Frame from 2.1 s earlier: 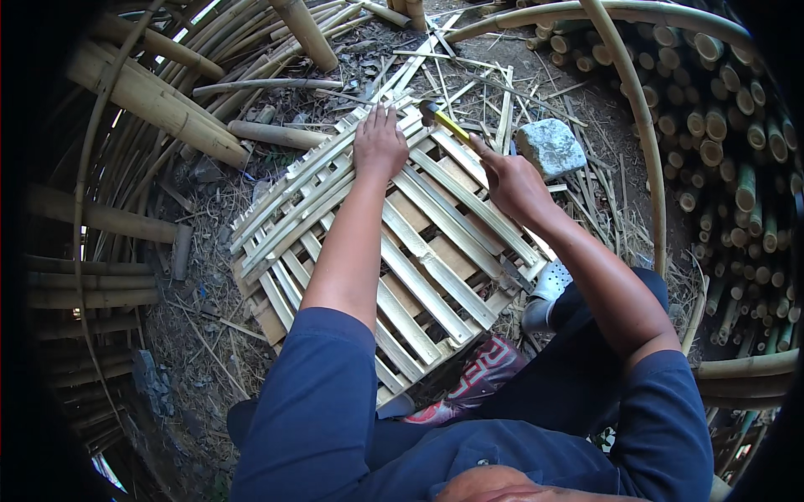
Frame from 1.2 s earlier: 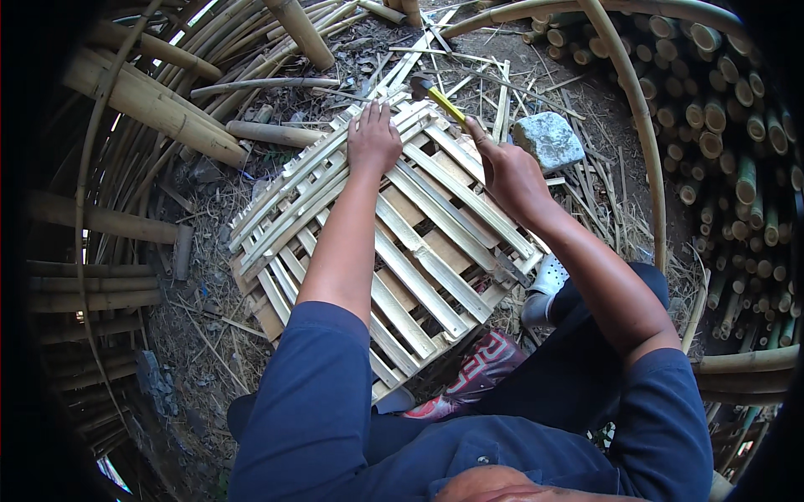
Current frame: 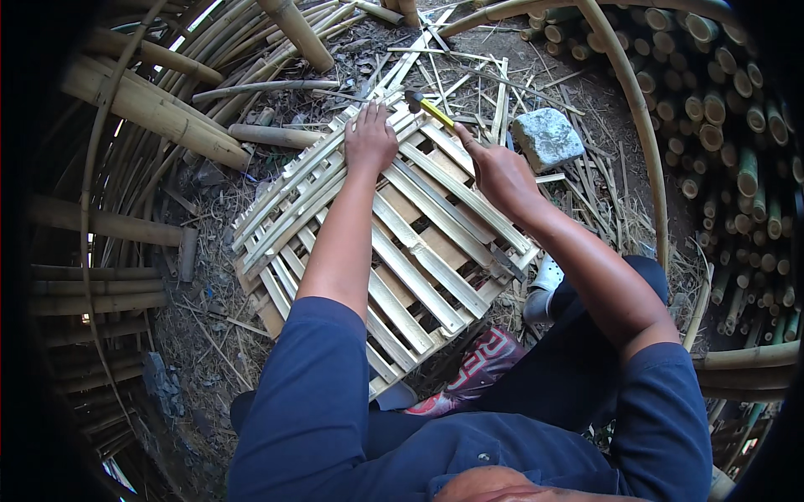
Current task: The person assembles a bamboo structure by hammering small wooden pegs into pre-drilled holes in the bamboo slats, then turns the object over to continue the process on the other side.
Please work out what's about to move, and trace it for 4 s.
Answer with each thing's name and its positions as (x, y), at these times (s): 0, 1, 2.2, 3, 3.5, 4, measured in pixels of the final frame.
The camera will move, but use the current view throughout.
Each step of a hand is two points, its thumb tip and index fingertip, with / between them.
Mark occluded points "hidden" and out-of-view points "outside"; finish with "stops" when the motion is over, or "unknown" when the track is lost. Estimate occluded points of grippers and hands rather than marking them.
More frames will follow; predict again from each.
yellow-handled claw hammer: (442, 118) (441, 105) (432, 96) (429, 123) (421, 104) (440, 93)
right hand: (484, 158)/(452, 124) (484, 157)/(457, 115) (482, 153)/(450, 110) (478, 156)/(443, 123) (475, 149)/(441, 110) (471, 127)/(486, 129)

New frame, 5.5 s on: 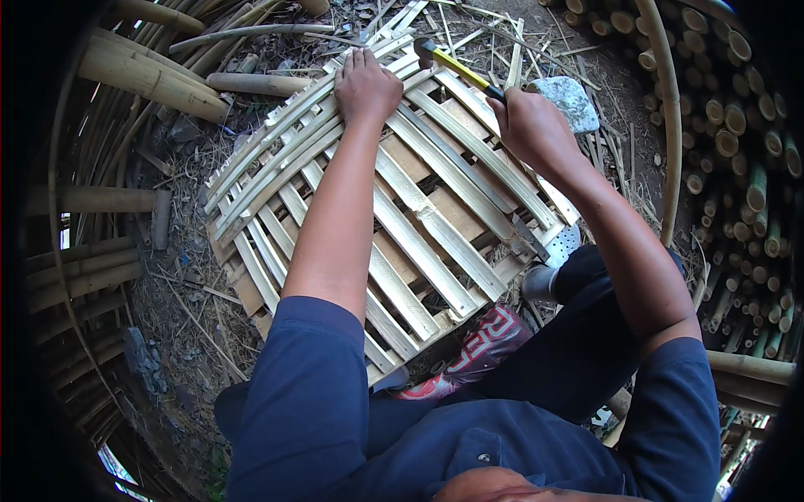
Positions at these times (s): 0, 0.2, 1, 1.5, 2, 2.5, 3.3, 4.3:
yellow-handled claw hammer: (467, 74) (468, 33) (469, 74) (466, 79) (467, 74) (457, 80) (475, 43) (467, 87)
right hand: (491, 100)/(511, 112) (495, 87)/(512, 96) (492, 103)/(510, 117) (491, 110)/(505, 121) (490, 107)/(507, 117) (484, 116)/(498, 122) (491, 96)/(508, 107) (484, 111)/(500, 121)

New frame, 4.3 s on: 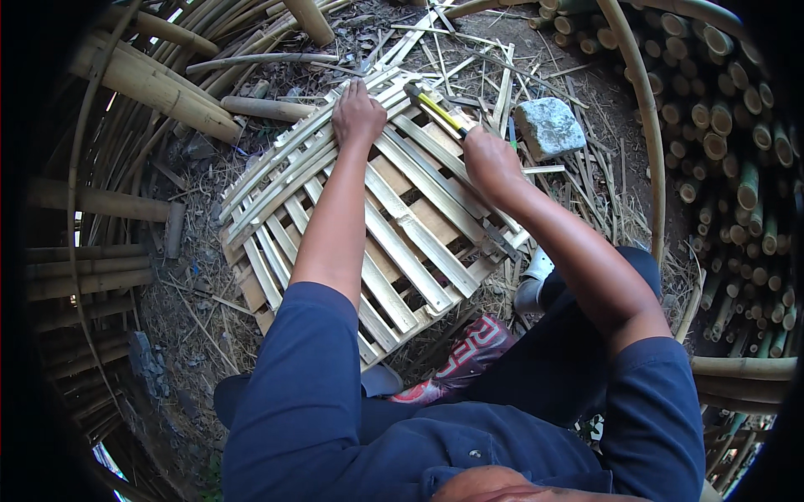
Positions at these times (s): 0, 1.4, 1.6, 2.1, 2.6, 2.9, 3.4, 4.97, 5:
yellow-handled claw hammer: (442, 113) (493, 135) (491, 111) (475, 124) (484, 125) (484, 149) (477, 129) (471, 122) (469, 121)
left hand: (369, 96)/(357, 78) (333, 183)/(316, 159) (365, 117)/(353, 99) (368, 116)/(359, 96) (368, 117)/(359, 97) (363, 124)/(355, 102) (390, 129)/(359, 100) unknown
right hand: (458, 133)/(474, 141) (496, 157)/(508, 176) (504, 141)/(517, 159) (503, 145)/(524, 149) (512, 121)/(524, 107) (504, 131)/(516, 115) (500, 122)/(516, 108) (503, 128)/(520, 119) (502, 128)/(520, 119)

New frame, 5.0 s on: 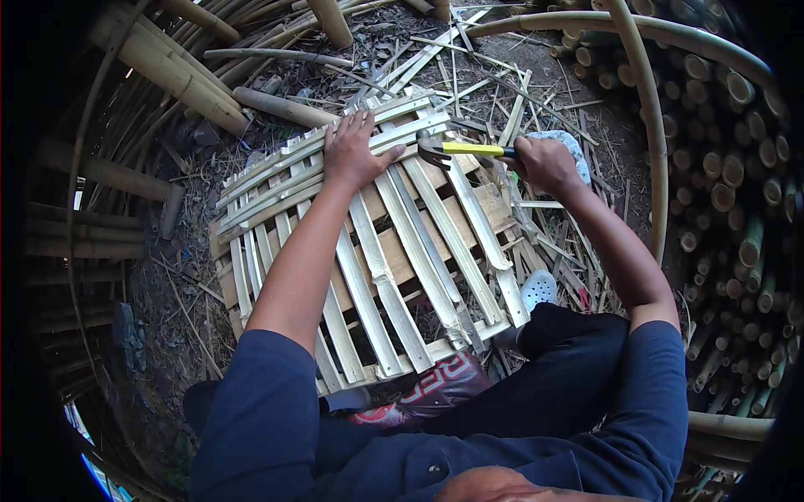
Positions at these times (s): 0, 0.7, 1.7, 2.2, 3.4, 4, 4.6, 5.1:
yellow-handled claw hammer: (474, 148) (489, 164) (485, 149) (524, 53) (462, 158) (467, 123) (456, 156) (469, 155)
right hand: (507, 160)/(527, 153) (512, 157)/(532, 148) (513, 150)/(530, 142) (542, 81)/(566, 95) (472, 190)/(483, 208) (474, 175)/(484, 195) (464, 191)/(474, 211) (474, 186)/(481, 212)

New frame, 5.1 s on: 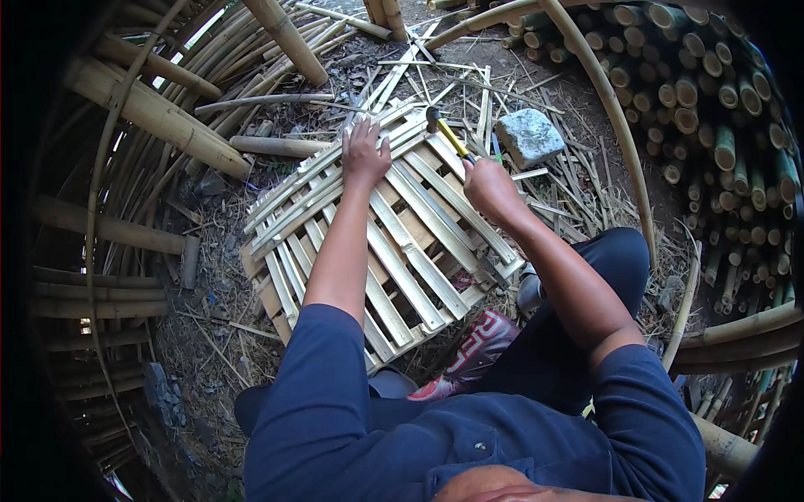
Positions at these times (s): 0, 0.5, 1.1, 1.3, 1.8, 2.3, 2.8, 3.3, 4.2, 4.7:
yellow-handled claw hammer: (454, 139) (451, 135) (464, 140) (461, 143) (458, 143) (471, 148) (478, 141) (517, 107) (488, 107) (494, 87)
bamboo slat lattice panel: (379, 231) (387, 227) (394, 224) (392, 225) (392, 225) (392, 225) (394, 242) (339, 202) (323, 186) (365, 188)
left hand: (382, 140)/(376, 123) (424, 136)/(414, 133) (420, 138)/(413, 135) (418, 138)/(412, 137) (411, 146)/(407, 134) (479, 245)/(445, 195) (491, 273)/(500, 232) (403, 183)/(420, 144) (356, 144)/(367, 98) (377, 205)/(399, 159)
right hand: (464, 162)/(475, 183) (462, 159)/(471, 174) (473, 169)/(475, 178) (474, 175)/(473, 179) (477, 176)/(479, 174) (474, 176)/(485, 184) (478, 159)/(485, 175) (503, 120)/(498, 133) (475, 122)/(475, 133) (486, 102)/(486, 125)

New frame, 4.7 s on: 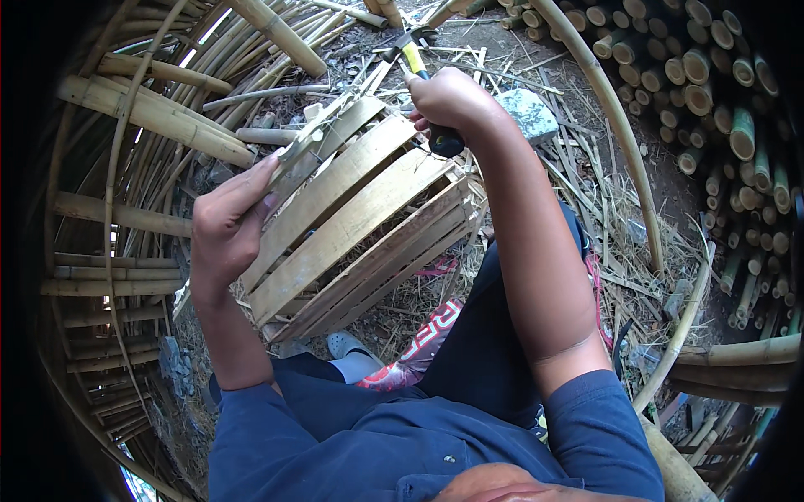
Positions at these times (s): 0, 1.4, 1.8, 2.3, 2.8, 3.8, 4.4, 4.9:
yellow-handled claw hammer: (417, 67) (387, 106) (392, 134) (377, 89) (391, 120) (397, 125) (388, 119) (391, 114)
bamboo slat lattice panel: (276, 182) (321, 224) (322, 226) (313, 229) stops
left hand: (270, 197)/(278, 157) (339, 165)/(337, 145) (345, 167)/(335, 144) unknown
right hand: (406, 83)/(416, 106) (407, 127)/(431, 136) (413, 151)/(435, 155) (402, 128)/(422, 132) (415, 146)/(435, 151) (418, 150)/(436, 154) (411, 146)/(434, 152) (410, 137)/(433, 149)

